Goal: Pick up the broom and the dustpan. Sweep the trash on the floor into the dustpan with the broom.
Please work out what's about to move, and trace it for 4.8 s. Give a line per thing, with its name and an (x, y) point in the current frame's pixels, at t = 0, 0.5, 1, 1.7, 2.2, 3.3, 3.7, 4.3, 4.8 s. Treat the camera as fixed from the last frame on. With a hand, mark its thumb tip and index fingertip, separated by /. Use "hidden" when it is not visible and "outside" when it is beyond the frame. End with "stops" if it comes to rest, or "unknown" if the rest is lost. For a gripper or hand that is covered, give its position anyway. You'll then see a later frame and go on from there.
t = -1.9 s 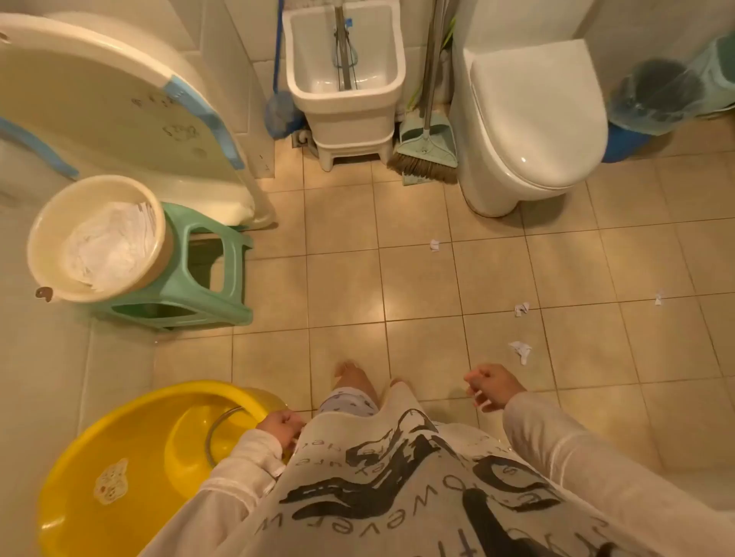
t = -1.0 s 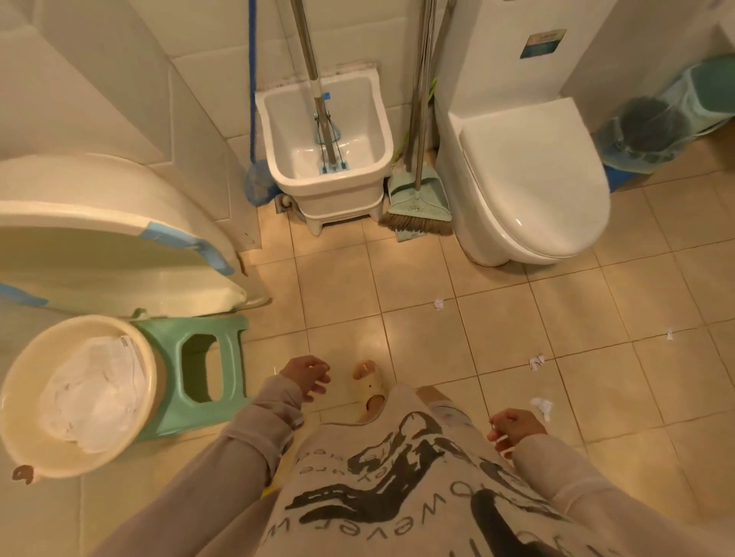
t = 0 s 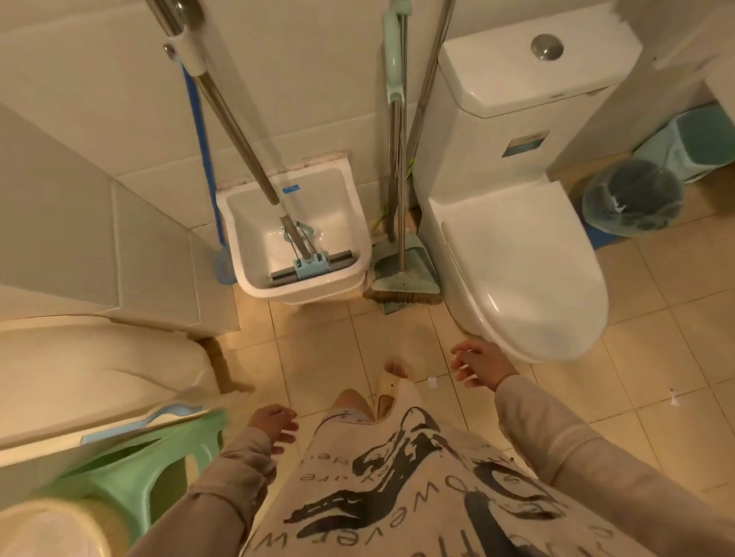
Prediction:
green broom with metal pole: (401, 189) (401, 189) (401, 189) (401, 92) (419, 93) (438, 250) (446, 314) (380, 371) (352, 462)
green long-handled dustpan: (402, 266) (402, 266) (402, 266) (400, 261) (395, 251) (404, 277) (409, 300) (389, 317) (378, 356)
left hand: (289, 412)/(297, 415) (302, 320)/(306, 326) (358, 141)/(359, 142) (393, 81)/(400, 35) (363, 95)/(371, 81) (404, 163)/(410, 164) (400, 184)/(406, 185) (387, 237)/(393, 235) (369, 306)/(383, 302)
right hand: (458, 355)/(449, 356) (453, 328)/(446, 330) (404, 166)/(402, 164) (397, 52)/(384, 46) (429, 47)/(416, 53) unknown

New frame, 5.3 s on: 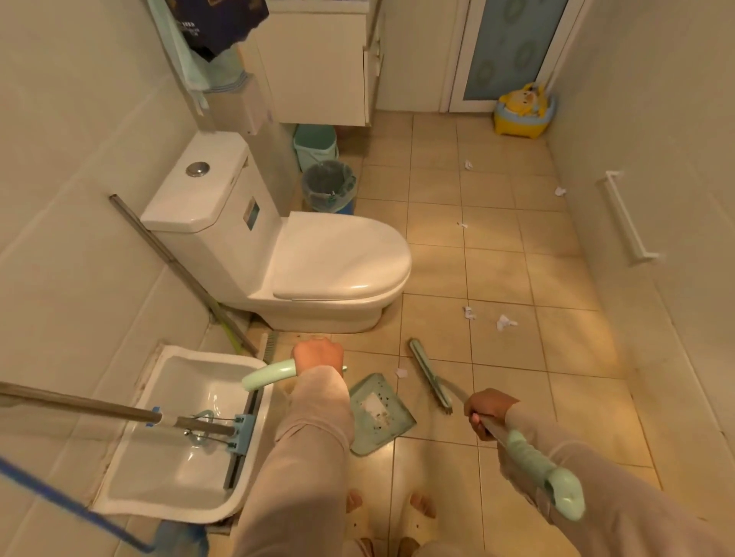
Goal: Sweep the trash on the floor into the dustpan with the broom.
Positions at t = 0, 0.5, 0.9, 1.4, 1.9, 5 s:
green broom with metal pole: (471, 404) (451, 412) (455, 460) (469, 445) (533, 458) (574, 284)
green long-handled dustpan: (377, 413) (367, 404) (371, 418) (377, 415) (427, 398) (505, 255)
small white paper scrap: (402, 372) (402, 372) (381, 414) hidden hidden hidden
larger white paper scrap: (505, 323) (505, 323) (505, 323) (505, 323) (505, 323) (453, 323)
left hand: (324, 364)/(325, 355) (313, 368)/(311, 356) (319, 371)/(320, 365) (324, 357)/(329, 352) (386, 325)/(393, 323) (471, 222)/(462, 223)
right hand: (474, 416)/(471, 414) (456, 431)/(454, 429) (470, 491)/(465, 490) (478, 473)/(478, 466) (535, 489)/(538, 483) (580, 300)/(584, 291)

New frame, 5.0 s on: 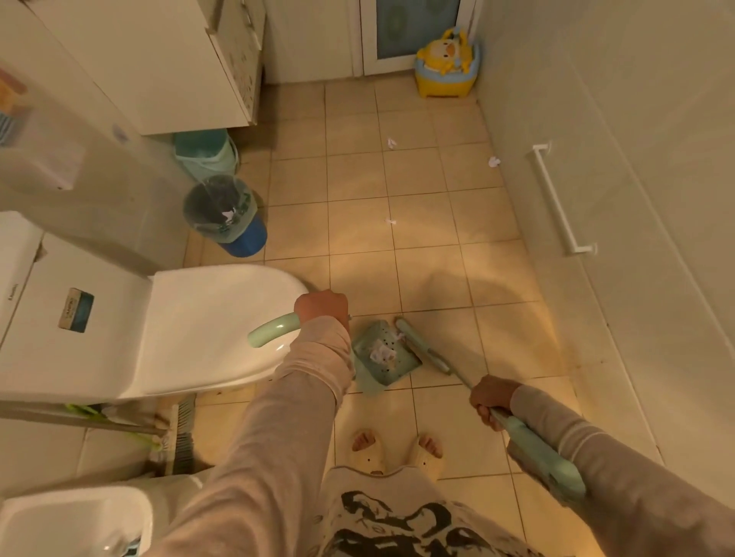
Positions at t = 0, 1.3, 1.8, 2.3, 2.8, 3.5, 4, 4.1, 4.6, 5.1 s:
green broom with metal pole: (471, 388) (478, 314) (514, 233) (492, 175) (478, 126) (456, 140) (461, 137) (462, 132) (471, 116) (518, 88)
green long-handled dustpan: (382, 355) (373, 299) (429, 232) (410, 184) (391, 146) (385, 144) (390, 147) (391, 144) (409, 124) (448, 86)
left hand: (333, 317)/(326, 313) (337, 255)/(338, 243) (376, 197)/(368, 193) (364, 147)/(355, 145) (357, 116)/(349, 120) (346, 124)/(336, 130) (351, 126)/(343, 127) (352, 124)/(345, 124) (370, 96)/(362, 95) (415, 55)/(408, 56)
right hand: (480, 407)/(479, 409) (485, 327)/(487, 323) (521, 244)/(524, 235) (498, 185)/(500, 175) (487, 139)/(487, 128) (466, 152)/(466, 141) (474, 151)/(473, 138) (474, 146)/(475, 132) (480, 136)/(482, 121) (521, 105)/(524, 88)

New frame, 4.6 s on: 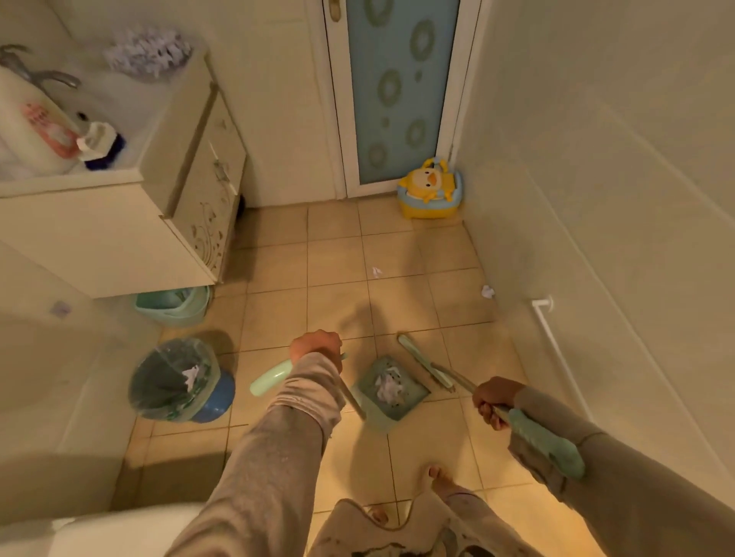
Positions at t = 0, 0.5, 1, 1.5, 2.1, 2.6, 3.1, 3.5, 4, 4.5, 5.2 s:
green broom with metal pole: (471, 387) (526, 337) (539, 273) (513, 227) (510, 221) (511, 221) (511, 221) (494, 246) (499, 234) (490, 232) (505, 205)
green long-handled dustpan: (389, 390) (438, 320) (458, 250) (453, 199) (455, 191) (454, 195) (460, 192) (454, 195) (457, 191) (445, 197) (444, 193)
crumpled white paper ball: (488, 292) (488, 292) (488, 292) (488, 292) (492, 179) (489, 183) (492, 184) (458, 193) (457, 200) hidden hidden
left hand: (338, 356)/(330, 345) (396, 284)/(389, 278) (425, 215)/(427, 215) (441, 167)/(444, 169) (446, 164)/(444, 165) (448, 163)/(445, 165) (451, 162)/(449, 165) (445, 164)/(443, 168) (450, 162)/(448, 164) (445, 167)/(443, 169) (426, 163)/(427, 167)
right hand: (484, 411)/(486, 408) (532, 356)/(535, 349) (543, 291)/(545, 280) (509, 244)/(509, 230) (508, 234)/(506, 223) (509, 234)/(508, 226) (508, 232)/(506, 222) (488, 252)/(486, 255) (496, 240)/(494, 242) (486, 243)/(485, 236) (508, 221)/(508, 206)

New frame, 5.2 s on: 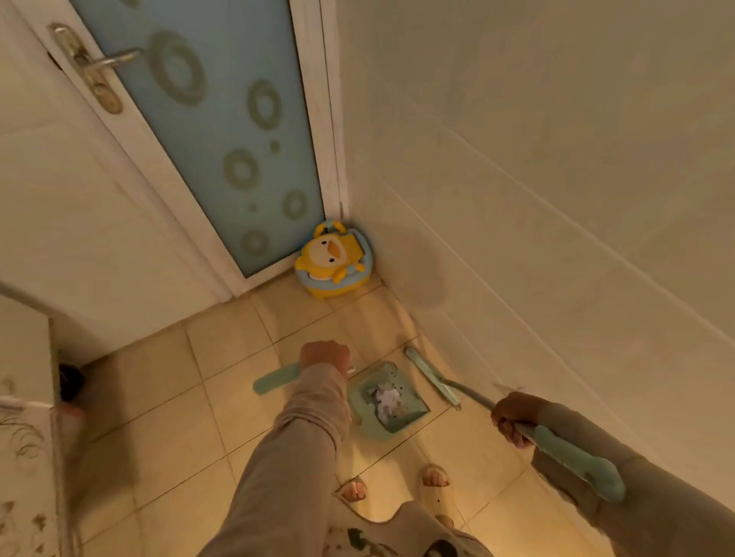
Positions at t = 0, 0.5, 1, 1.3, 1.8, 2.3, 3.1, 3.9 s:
green broom with metal pole: (489, 404) (470, 354) (416, 356) (381, 357) (370, 394) (401, 415) (324, 409) (262, 434)
green long-handled dustpan: (388, 401) (400, 400) (337, 482) (303, 491) (289, 485) (304, 498) (264, 543) outside
folded white paper scrap: hidden (310, 393) (310, 393) (310, 393) (296, 408) (312, 457) hidden hidden
left hand: (338, 362)/(338, 356) (310, 408)/(299, 398) (246, 502)/(232, 482) (221, 527)/(210, 507) (217, 532)/(203, 515) (232, 544)/(214, 527) outside outside
right hand: (504, 426)/(506, 424) (484, 363)/(488, 362) (428, 361)/(432, 362) (393, 360)/(393, 363) (392, 401)/(394, 405) (425, 415)/(427, 419) (345, 405)/(339, 406) (278, 418)/(280, 423)

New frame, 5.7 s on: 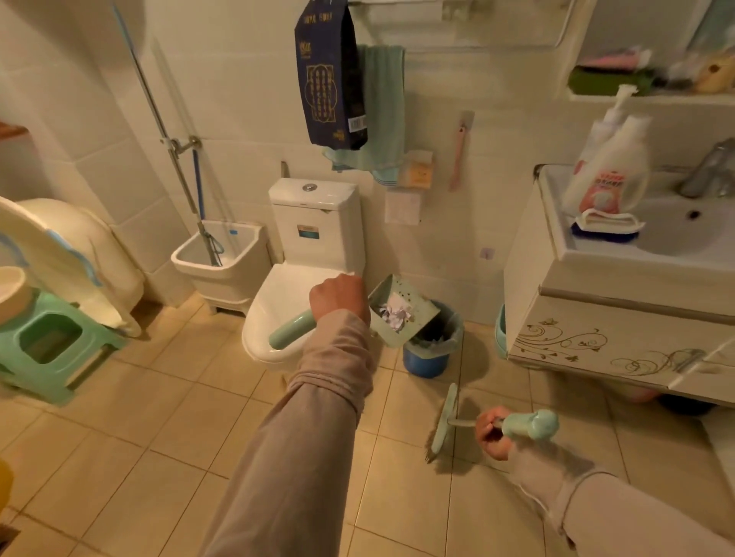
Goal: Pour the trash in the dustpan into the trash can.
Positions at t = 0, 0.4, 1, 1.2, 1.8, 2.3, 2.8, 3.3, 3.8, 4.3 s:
green broom with metal pole: (473, 424) (468, 404) (460, 378) (464, 377) (466, 389) (468, 384) (469, 402) (479, 383) (474, 393) (471, 390)
green long-handled dustpan: (400, 310) (416, 281) (432, 267) (440, 271) (439, 282) (440, 262) (438, 290) (445, 272) (437, 289) (430, 289)
left hand: (348, 293)/(347, 287) (377, 301)/(379, 295) (396, 313)/(396, 317) (399, 324)/(402, 316) (386, 327)/(395, 307) (377, 306)/(398, 289) (373, 332)/(402, 319) (376, 309)/(404, 289) (367, 329)/(394, 317) (371, 322)/(382, 306)

